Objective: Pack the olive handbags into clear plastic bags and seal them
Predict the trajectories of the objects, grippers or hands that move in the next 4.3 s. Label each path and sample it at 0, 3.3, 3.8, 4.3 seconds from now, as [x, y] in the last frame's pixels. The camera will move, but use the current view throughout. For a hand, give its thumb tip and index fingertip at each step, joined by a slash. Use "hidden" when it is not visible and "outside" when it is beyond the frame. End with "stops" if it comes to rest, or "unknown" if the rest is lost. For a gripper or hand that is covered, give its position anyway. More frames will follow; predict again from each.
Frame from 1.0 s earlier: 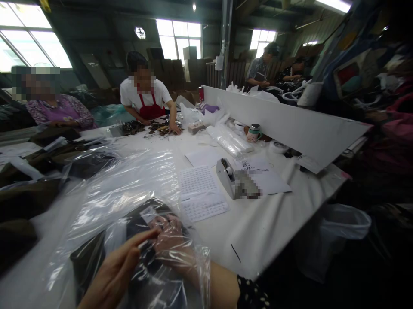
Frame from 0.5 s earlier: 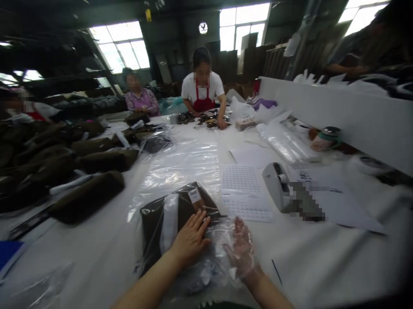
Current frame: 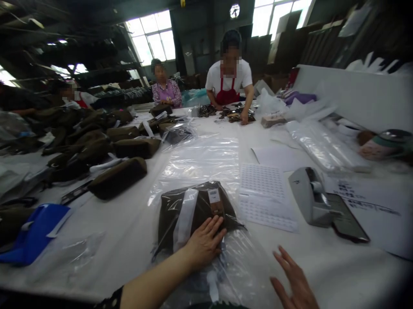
olive handbag in clear plastic bag: [192, 221] hidden hidden [183, 220]

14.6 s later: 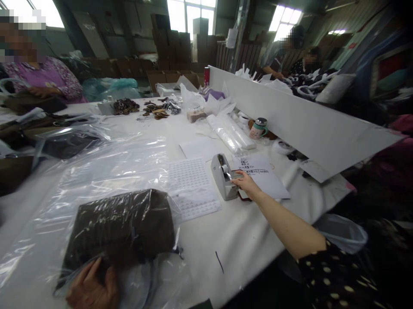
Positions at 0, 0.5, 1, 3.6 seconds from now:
olive handbag in clear plastic bag: hidden hidden [123, 233] [108, 269]
strip of clear tape: hidden [241, 193] [217, 212] hidden
right hand: [230, 181]/[234, 174] [242, 187]/[240, 191] [217, 218]/[222, 223] [146, 290]/[157, 293]

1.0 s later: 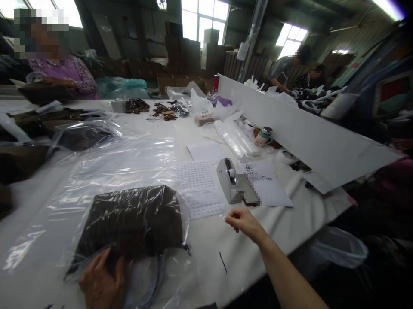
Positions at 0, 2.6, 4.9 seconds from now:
olive handbag in clear plastic bag: [132, 227] [122, 259] [139, 237]
left hand: [122, 259]/[109, 249] outside [126, 288]/[121, 265]
right hand: [225, 220]/[229, 225] [156, 283]/[164, 289] [157, 277]/[164, 282]

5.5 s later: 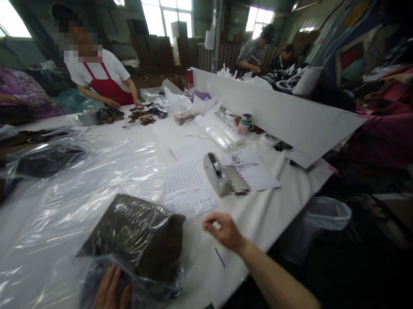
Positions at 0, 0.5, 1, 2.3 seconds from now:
olive handbag in clear plastic bag: [137, 240] hidden hidden [125, 248]
strip of clear tape: hidden hidden [235, 196] [93, 299]
right hand: [205, 223]/[204, 222] [225, 175]/[229, 169] [236, 196]/[243, 201] [88, 305]/[110, 284]

